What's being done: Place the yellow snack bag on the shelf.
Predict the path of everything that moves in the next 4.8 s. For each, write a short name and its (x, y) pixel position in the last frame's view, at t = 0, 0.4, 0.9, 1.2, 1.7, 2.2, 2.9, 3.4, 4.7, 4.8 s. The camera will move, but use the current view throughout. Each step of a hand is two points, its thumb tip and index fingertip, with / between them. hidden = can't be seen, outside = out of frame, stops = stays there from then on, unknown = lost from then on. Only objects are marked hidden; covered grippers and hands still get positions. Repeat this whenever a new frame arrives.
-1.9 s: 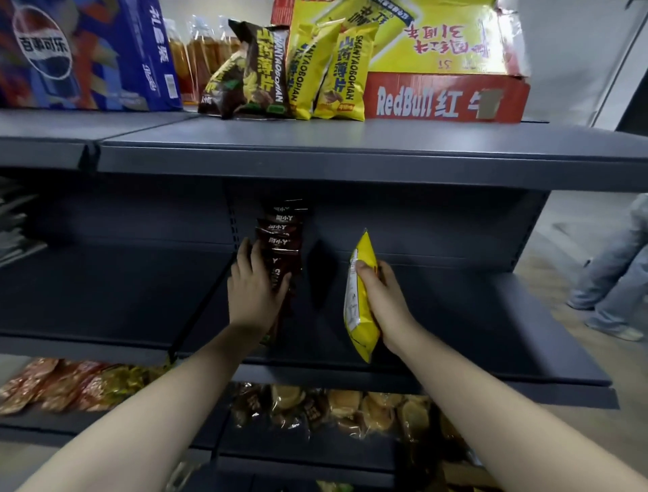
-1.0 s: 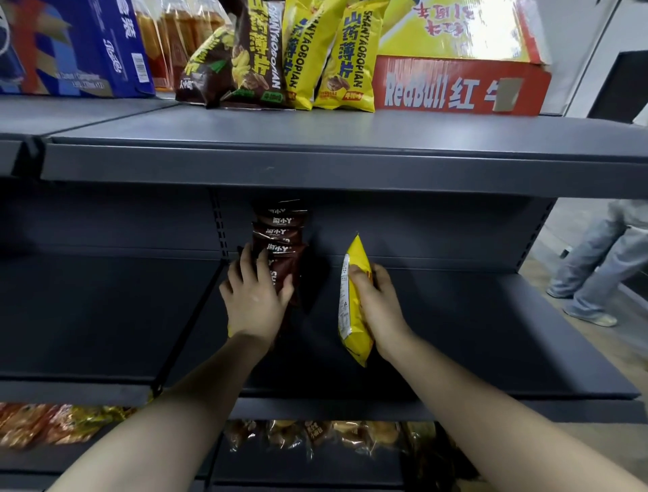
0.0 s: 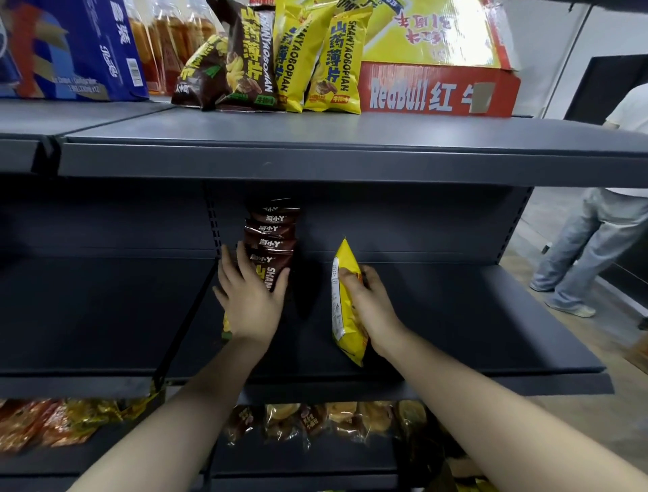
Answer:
yellow snack bag: (348, 302) (340, 294) (341, 289) (339, 260) (314, 245) (313, 252) (318, 244) (316, 238) (311, 237) (311, 237)
left hand: (287, 269)/(238, 246) (283, 316)/(229, 285) (275, 288)/(229, 266) (271, 268)/(253, 238) (274, 272)/(256, 251) (273, 270)/(256, 252) (272, 270)/(257, 251) (273, 270)/(258, 252) (379, 301)/(376, 292) (415, 319)/(412, 310)
right hand: (341, 267)/(345, 266) (334, 260)/(339, 258) (338, 258)/(359, 240) (323, 235)/(351, 214) (302, 227)/(334, 210) (298, 231)/(326, 203) (302, 262)/(307, 226) (314, 277)/(307, 227) (391, 308)/(392, 269) (431, 327)/(432, 290)

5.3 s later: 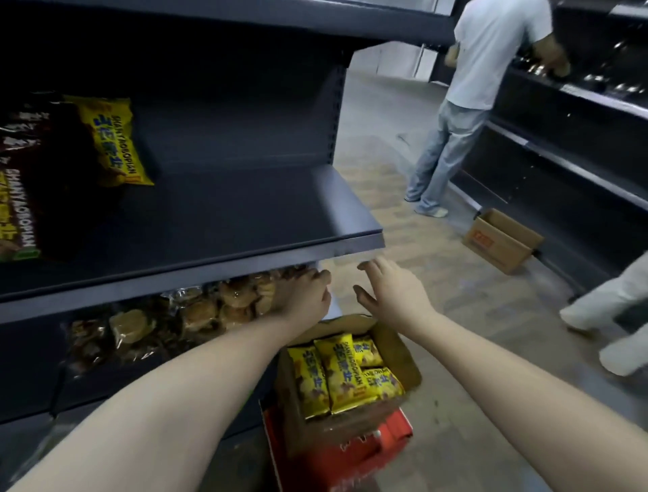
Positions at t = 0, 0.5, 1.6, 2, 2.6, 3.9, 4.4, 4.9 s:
yellow snack bag: (342, 372) (346, 371) (356, 376) (360, 365) (387, 329) (156, 172) (118, 155) (111, 158)
yellow snack bag: (309, 380) (315, 388) (321, 384) (335, 361) (362, 308) (51, 175) outside outside
left hand: (326, 282)/(328, 273) (321, 358)/(311, 343) (321, 357)/(299, 344) (330, 321)/(343, 325) (389, 309)/(335, 257) (43, 116)/(16, 103) outside outside
right hand: (358, 290)/(365, 274) (356, 349)/(363, 339) (346, 356)/(356, 340) (351, 324)/(334, 343) (377, 271)/(353, 279) (119, 137)/(151, 116) (90, 131)/(126, 111) (72, 137)/(114, 102)

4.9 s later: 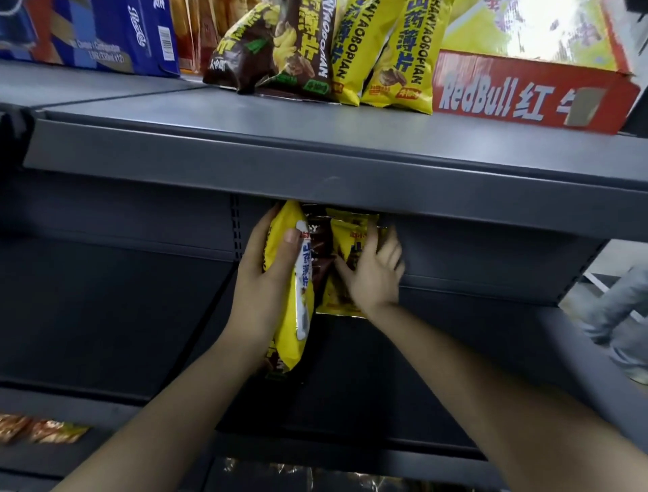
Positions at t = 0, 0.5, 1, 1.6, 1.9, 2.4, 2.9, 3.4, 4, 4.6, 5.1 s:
yellow snack bag: (347, 270) (352, 267) (352, 254) (352, 240) stops
yellow snack bag: (291, 286) (294, 296) (357, 299) (367, 297) (363, 282) (357, 278) (356, 280) (353, 280) (347, 278) (353, 284) (353, 284)
left hand: (296, 229)/(287, 201) (299, 243)/(290, 210) (373, 243)/(346, 211) (390, 272)/(356, 246) (373, 291)/(353, 255) (389, 327)/(337, 273) (375, 315)/(318, 275) (372, 321)/(315, 276) (371, 327)/(315, 282) (537, 436)/(538, 410) outside
right hand: (332, 253)/(372, 223) (336, 307)/(337, 247) (373, 286)/(377, 269) (367, 338)/(368, 312) (365, 308)/(359, 312) (377, 264)/(395, 228) (340, 291)/(343, 250) (335, 285)/(340, 237) (342, 303)/(342, 248) (549, 426)/(533, 407) outside

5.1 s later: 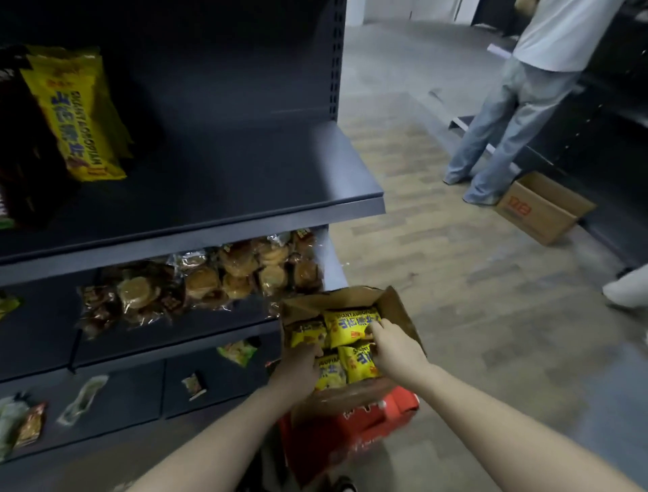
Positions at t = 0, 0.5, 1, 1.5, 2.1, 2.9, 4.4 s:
yellow snack bag: (359, 362) (356, 365) (353, 369) (326, 366) (329, 355) (319, 327) (272, 186)
yellow snack bag: (351, 326) (351, 326) (351, 326) (351, 326) (346, 328) (359, 334) (308, 192)
left hand: (316, 358)/(322, 349) (325, 356)/(324, 347) (348, 344)/(339, 355) (322, 325)/(314, 319) (350, 362)/(319, 324) (331, 327)/(309, 302) (290, 148)/(270, 99)
right hand: (373, 348)/(371, 330) (383, 361)/(375, 348) (362, 374)/(359, 349) (316, 332)/(321, 330) (362, 343)/(348, 308) (344, 326)/(343, 306) (294, 150)/(297, 121)

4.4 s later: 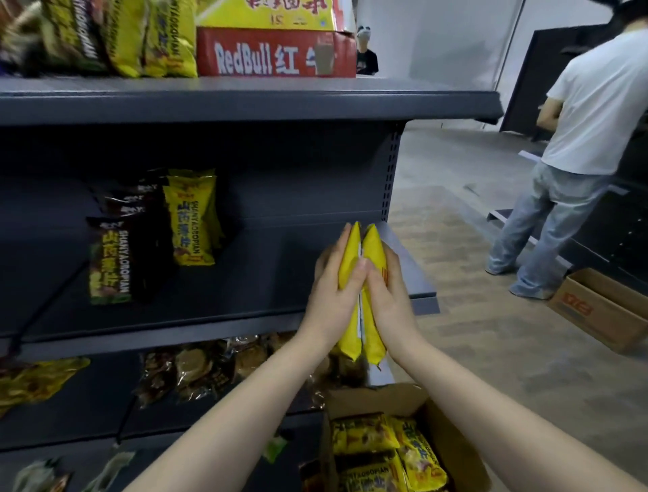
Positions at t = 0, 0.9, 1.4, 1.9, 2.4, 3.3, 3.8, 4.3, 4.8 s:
yellow snack bag: (350, 292) (191, 245) (195, 238) (184, 232) (177, 204) (182, 209) stops
yellow snack bag: (374, 294) (257, 246) (256, 242) (245, 243) (183, 242) (188, 247) (189, 247) (176, 245) (178, 252)
left hand: (364, 259)/(351, 223) (201, 230)/(187, 210) (208, 220)/(184, 203) (198, 232)/(180, 209) (199, 268)/(151, 229) (209, 278)/(154, 242) (218, 288)/(161, 241) (193, 243)/(179, 218) (302, 303)/(316, 285)
right hand: (366, 260)/(367, 236) (240, 213)/(256, 205) (239, 210)/(252, 203) (226, 212)/(249, 195) (149, 218)/(192, 198) (152, 231)/(175, 214) (159, 230)/(170, 198) (193, 222)/(207, 200) (318, 294)/(325, 283)

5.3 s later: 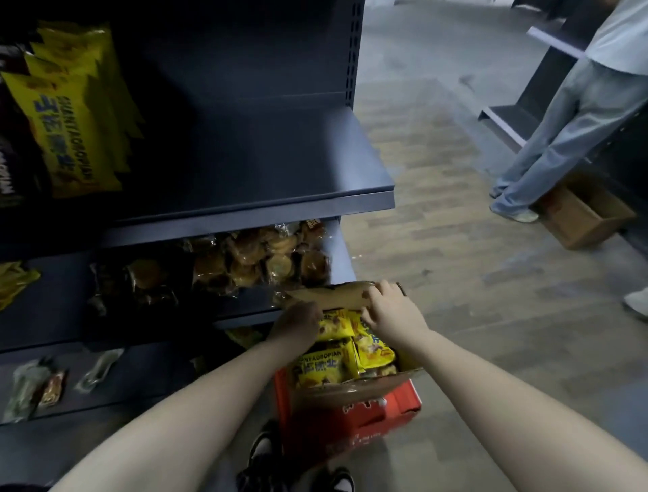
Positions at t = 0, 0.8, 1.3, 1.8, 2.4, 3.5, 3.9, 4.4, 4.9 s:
yellow snack bag: (324, 365) (336, 365) (335, 355) (337, 319) (370, 328) (220, 169) (147, 109) (140, 63) (142, 61)
yellow snack bag: (371, 345) (367, 332) (364, 337) (373, 346) (399, 348) (273, 189) (207, 121) (222, 96) (206, 94)
left hand: (311, 316)/(320, 323) (344, 387)/(331, 343) (336, 370)/(335, 330) (340, 330)/(332, 291) (393, 292)/(383, 296) (249, 110)/(232, 86) (187, 83)/(160, 44) (176, 59)/(131, 21) (172, 62)/(132, 34)
right hand: (365, 307)/(371, 298) (356, 339)/(372, 328) (352, 341)/(376, 327) (361, 324)/(367, 344) (391, 292)/(358, 308) (260, 138)/(269, 117) (199, 71)/(207, 78) (226, 55)/(235, 62) (216, 59)/(215, 65)

